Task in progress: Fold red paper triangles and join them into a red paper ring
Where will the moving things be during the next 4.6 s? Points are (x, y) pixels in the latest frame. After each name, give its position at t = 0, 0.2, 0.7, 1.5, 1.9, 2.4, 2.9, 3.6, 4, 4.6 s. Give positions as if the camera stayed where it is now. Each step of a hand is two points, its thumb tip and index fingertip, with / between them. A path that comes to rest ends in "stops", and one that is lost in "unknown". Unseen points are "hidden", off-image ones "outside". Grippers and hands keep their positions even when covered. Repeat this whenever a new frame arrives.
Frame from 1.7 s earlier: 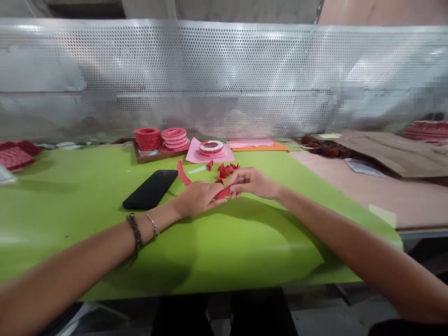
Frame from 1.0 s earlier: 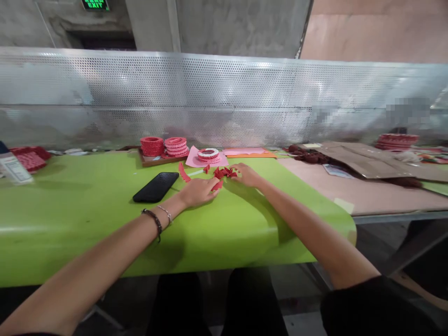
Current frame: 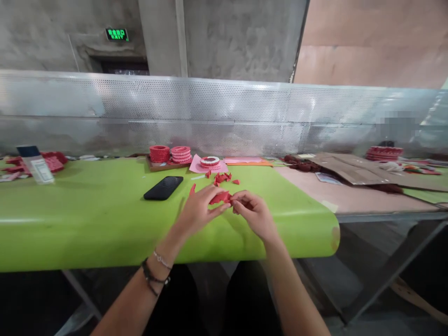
curved chain of red paper triangles: (212, 199) (213, 217) (208, 231) (194, 220) (188, 202) (206, 174) (219, 164) (216, 183) (214, 189) (212, 188)
folded red paper triangle: (232, 200) (237, 217) (218, 221) (216, 209) (213, 198) (222, 172) (225, 165) (229, 182) (229, 186) (229, 186)
left hand: (225, 201)/(223, 195) (223, 213)/(226, 213) (221, 225)/(223, 228) (211, 209)/(213, 214) (211, 195)/(209, 200) (218, 173)/(214, 178) (230, 165)/(224, 166) (223, 185)/(224, 186) (223, 188)/(229, 187) (219, 186)/(227, 187)
right hand: (233, 202)/(231, 203) (233, 218)/(230, 214) (228, 232)/(212, 221) (223, 205)/(210, 210) (216, 196)/(210, 196) (219, 172)/(217, 175) (227, 164)/(229, 171) (230, 185)/(228, 185) (229, 186)/(225, 187) (230, 187)/(225, 188)

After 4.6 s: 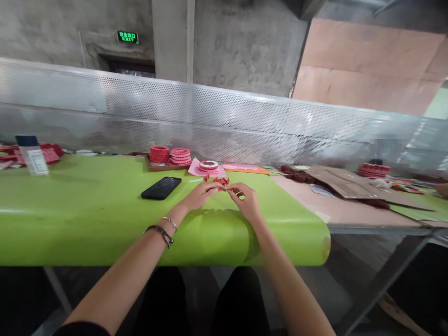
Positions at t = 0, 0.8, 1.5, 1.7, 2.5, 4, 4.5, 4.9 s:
left hand: (218, 189)/(226, 191) (220, 188)/(225, 191) (220, 188)/(221, 195) (220, 188)/(219, 197) (219, 188)/(220, 194) (220, 188)/(221, 195) stops

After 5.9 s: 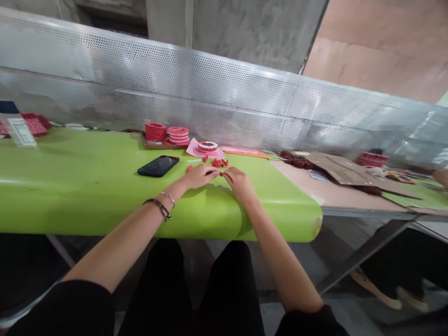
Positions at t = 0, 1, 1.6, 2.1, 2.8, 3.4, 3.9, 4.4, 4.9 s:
folded red paper triangle: hidden hidden hidden hidden (232, 171) (224, 172) (222, 167) stops
left hand: (219, 172)/(220, 178) (221, 174)/(225, 172) (222, 177)/(226, 177) (220, 173)/(224, 174) (217, 171)/(220, 169) stops
right hand: (222, 175)/(219, 179) (226, 174)/(224, 172) (224, 175)/(227, 175) (225, 171)/(224, 173) (226, 167)/(226, 164) (215, 174)/(215, 172) (218, 171)/(216, 167) stops

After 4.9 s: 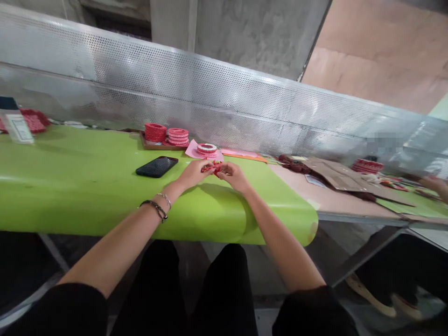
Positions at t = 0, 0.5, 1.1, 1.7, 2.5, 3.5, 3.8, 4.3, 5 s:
right hand: (214, 174)/(216, 170) (219, 168)/(216, 168) (219, 168)/(219, 167) (219, 167)/(221, 168) (214, 170)/(217, 171) (223, 167)/(221, 167) stops

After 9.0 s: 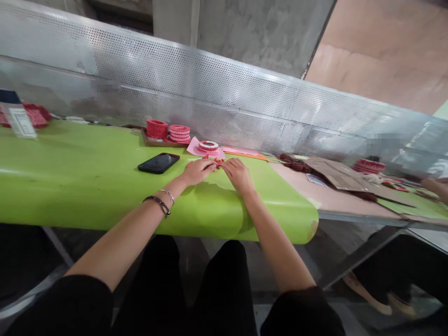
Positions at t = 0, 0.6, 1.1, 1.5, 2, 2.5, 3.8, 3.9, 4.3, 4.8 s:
curved chain of red paper triangles: (210, 167) (210, 167) (212, 166) (213, 161) (210, 155) (211, 158) (203, 166) (204, 166) (202, 176) (201, 174)
folded red paper triangle: (219, 165) (219, 165) (219, 164) (221, 161) (220, 155) (220, 157) (220, 173) (219, 173) hidden hidden
left hand: (216, 166)/(218, 171) (215, 166)/(218, 169) (216, 164)/(219, 169) (217, 160)/(222, 164) (216, 156)/(223, 159) (218, 156)/(224, 161) (219, 171)/(212, 179) (219, 172)/(212, 180) (214, 191)/(212, 188) (214, 185)/(209, 182)
right hand: (221, 166)/(217, 169) (221, 166)/(217, 169) (222, 164)/(218, 166) (223, 158)/(219, 161) (224, 153)/(220, 157) (225, 155)/(221, 161) (221, 173)/(220, 171) (220, 175)/(220, 172) (219, 171)/(210, 166) (220, 173)/(217, 175)

